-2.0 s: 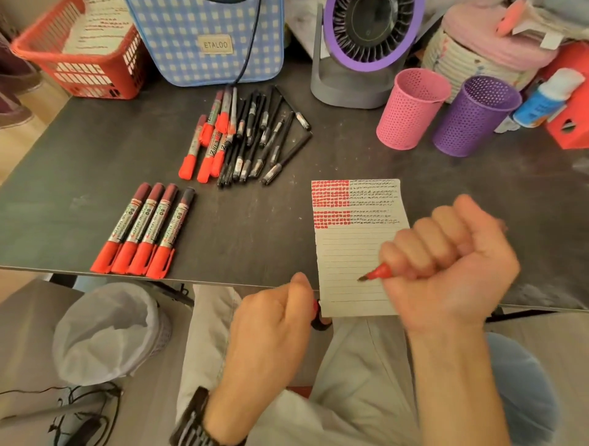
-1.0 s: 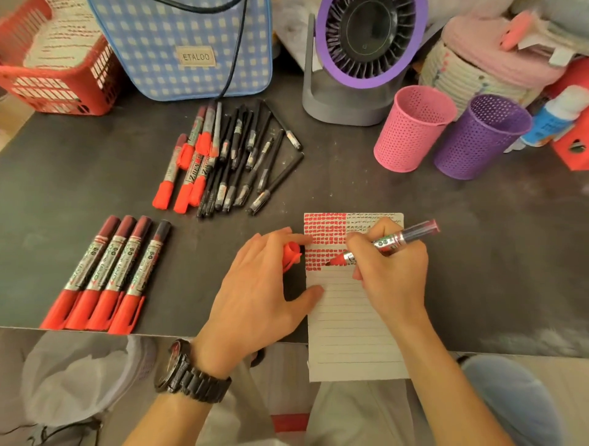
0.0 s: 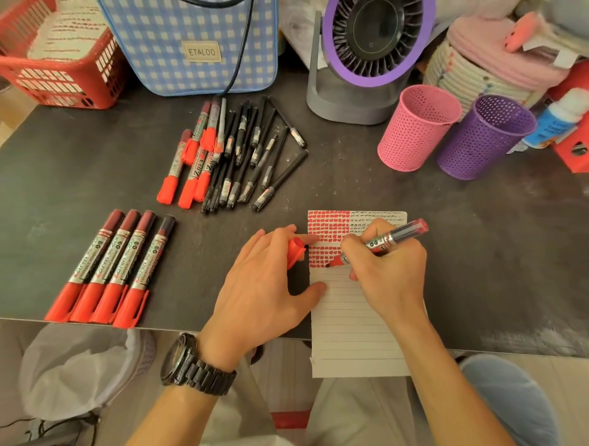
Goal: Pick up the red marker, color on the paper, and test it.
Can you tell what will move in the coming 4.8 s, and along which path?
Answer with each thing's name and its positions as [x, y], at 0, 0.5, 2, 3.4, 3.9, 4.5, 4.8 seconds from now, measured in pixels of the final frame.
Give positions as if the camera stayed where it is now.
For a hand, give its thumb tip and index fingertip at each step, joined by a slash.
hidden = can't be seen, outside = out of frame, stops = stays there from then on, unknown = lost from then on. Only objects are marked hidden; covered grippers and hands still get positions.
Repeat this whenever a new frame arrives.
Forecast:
red marker: [379, 244] [379, 243] [364, 392] outside [320, 436] [283, 408] [278, 407]
red marker cap: [295, 251] [295, 252] [222, 411] outside [273, 433] [254, 415] [247, 418]
left hand: [327, 285]/[309, 248] [329, 285]/[310, 247] [255, 403]/[249, 378] outside/[295, 418] [297, 431]/[301, 375] [223, 282]/[206, 355] [216, 273]/[195, 356]
right hand: [348, 234]/[353, 253] [349, 232]/[353, 252] [377, 369]/[344, 378] [328, 433]/outside [342, 416]/[317, 441] [315, 406]/[276, 403] [307, 397]/[271, 408]

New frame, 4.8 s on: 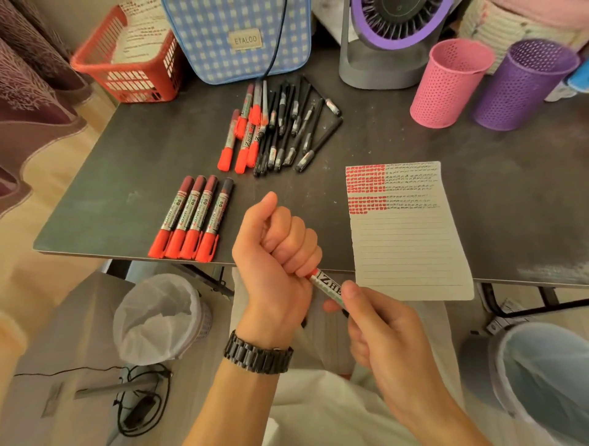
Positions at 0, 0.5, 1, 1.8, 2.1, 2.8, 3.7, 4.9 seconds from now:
red marker: [331, 288] [278, 270] [113, 196] [157, 210] [161, 213] stops
red marker cap: [312, 273] [243, 290] [96, 221] [147, 237] [148, 242] stops
red marker: [229, 140] [229, 140] [229, 140] [229, 140] [229, 140] [228, 127] [332, 209] [503, 215]
red marker cap: [225, 159] [225, 159] [225, 159] [225, 159] [225, 159] hidden [302, 237] [334, 268]
left hand: [278, 198]/[267, 253] [250, 289]/[261, 279] [99, 216]/[105, 210] [147, 229]/[153, 226] [141, 219]/[151, 225] [222, 142]/[212, 145] [301, 204]/[323, 240] [325, 246]/[331, 288]
right hand: [353, 286]/[323, 309] [272, 276]/[285, 255] [246, 227]/[258, 193] [249, 226]/[256, 192] [247, 222]/[255, 186] [246, 224]/[255, 186] [330, 180]/[324, 181] [530, 156]/[545, 202]

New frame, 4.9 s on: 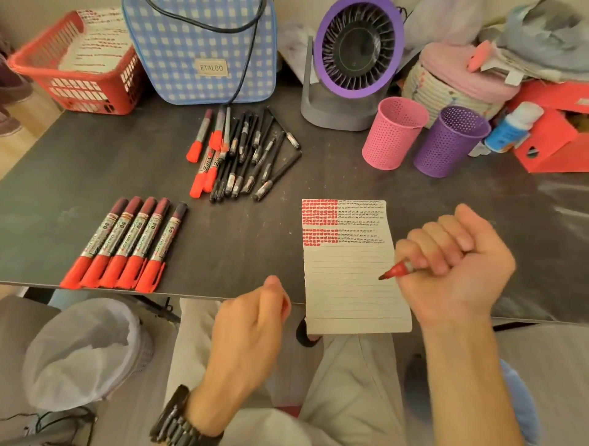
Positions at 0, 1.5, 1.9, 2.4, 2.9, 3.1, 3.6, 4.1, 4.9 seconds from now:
red marker: [433, 257] [368, 229] [366, 230] [367, 229] [367, 229] [366, 230] [389, 214] [381, 252] [334, 328]
red marker cap: [283, 303] [293, 235] [293, 235] [293, 235] [293, 236] [294, 236] [295, 236] [266, 253] [251, 334]
left hand: [275, 282]/[280, 324] [329, 262]/[311, 235] [328, 262]/[310, 236] [328, 261]/[306, 241] [328, 262]/[303, 242] [328, 262]/[306, 240] [325, 256]/[310, 233] [284, 242]/[275, 245] [272, 341]/[269, 313]
right hand: [451, 209]/[463, 250] [342, 222]/[347, 241] [340, 223]/[343, 240] [341, 222]/[343, 239] [342, 223]/[345, 240] [340, 224]/[342, 240] [369, 190]/[364, 212] [391, 248]/[359, 240] [351, 306]/[329, 326]

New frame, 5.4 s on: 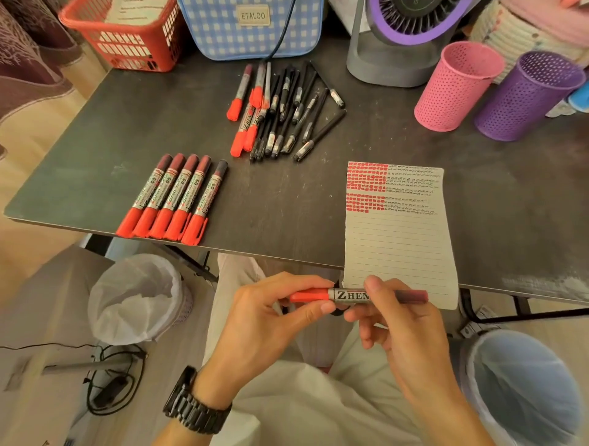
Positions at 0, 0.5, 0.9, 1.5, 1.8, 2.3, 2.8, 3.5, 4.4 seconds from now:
red marker: [359, 295] [340, 302] [314, 285] [297, 289] [288, 268] [292, 242] [231, 202] [211, 204] [207, 198]
red marker cap: [308, 295] [303, 285] [288, 259] [278, 257] [272, 255] [258, 251] [235, 238] [220, 235] [211, 231]
left hand: [329, 301]/[331, 277] [328, 298]/[324, 288] [256, 213]/[282, 209] [272, 209]/[255, 249] [265, 194]/[263, 228] [242, 244]/[246, 243] [236, 246]/[231, 246] [181, 247]/[186, 222] [184, 241]/[186, 227]
right hand: [377, 277]/[355, 294] [353, 308]/[338, 300] [324, 294]/[314, 306] [306, 293]/[306, 314] [299, 271]/[297, 286] [311, 237]/[317, 222] [249, 203]/[272, 162] [210, 194]/[225, 173] [207, 188]/[230, 184]

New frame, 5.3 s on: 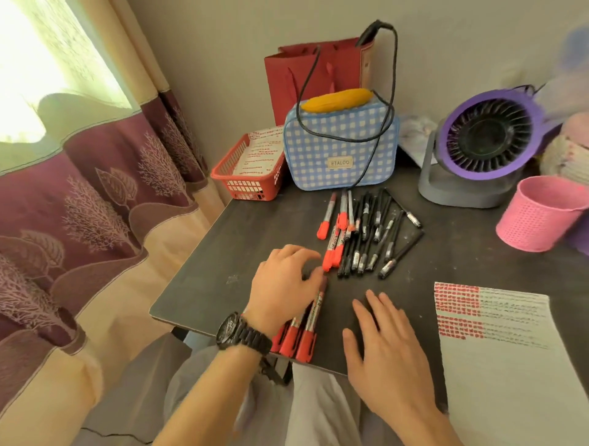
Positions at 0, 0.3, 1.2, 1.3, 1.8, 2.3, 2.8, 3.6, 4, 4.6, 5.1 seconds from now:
red marker: [328, 216] [328, 216] [421, 311] [449, 335] [541, 412] [523, 419] [579, 331] [536, 329] stops
red marker cap: [323, 230] [323, 230] [382, 314] [406, 341] [410, 331] [414, 323] [418, 315] [430, 323] stops
left hand: [320, 264]/[320, 254] [324, 226]/[311, 221] [385, 319]/[395, 302] [406, 345]/[418, 328] [482, 375]/[461, 417] [474, 385]/[453, 441] [451, 330]/[432, 321] [463, 350]/[447, 315] [466, 349]/[447, 314] [463, 347]/[446, 311] [462, 349]/[445, 309]
right hand: [345, 333]/[356, 306] [345, 332]/[353, 304] [454, 296]/[430, 285] [484, 316]/[458, 306] [569, 381]/[568, 407] [580, 375]/outside outside/[556, 308] [494, 314]/[506, 334] [487, 313]/[500, 333] stops

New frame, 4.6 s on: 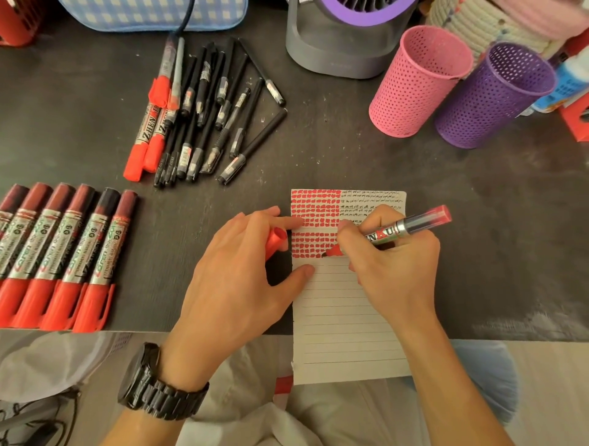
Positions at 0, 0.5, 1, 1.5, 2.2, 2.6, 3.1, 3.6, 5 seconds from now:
red marker: [387, 232] [389, 230] [391, 230] [427, 219] [342, 340] [326, 355] [314, 369] [295, 383] [191, 231]
red marker cap: [275, 241] [276, 241] [276, 240] [244, 282] [186, 359] [199, 363] [194, 369] [212, 385] [168, 288]
left hand: [316, 267]/[296, 231] [315, 269]/[295, 229] [315, 268]/[294, 233] [314, 270]/[299, 244] [214, 367]/[204, 319] [228, 371]/[228, 327] [223, 380]/[229, 339] [243, 400]/[252, 360] outside
right hand: [347, 220]/[355, 242] [349, 219]/[357, 244] [349, 220]/[358, 247] [389, 181]/[379, 200] [356, 329]/[325, 338] [331, 337]/[315, 356] [309, 352]/[303, 373] [308, 371]/[287, 381] [180, 242]/[153, 252]

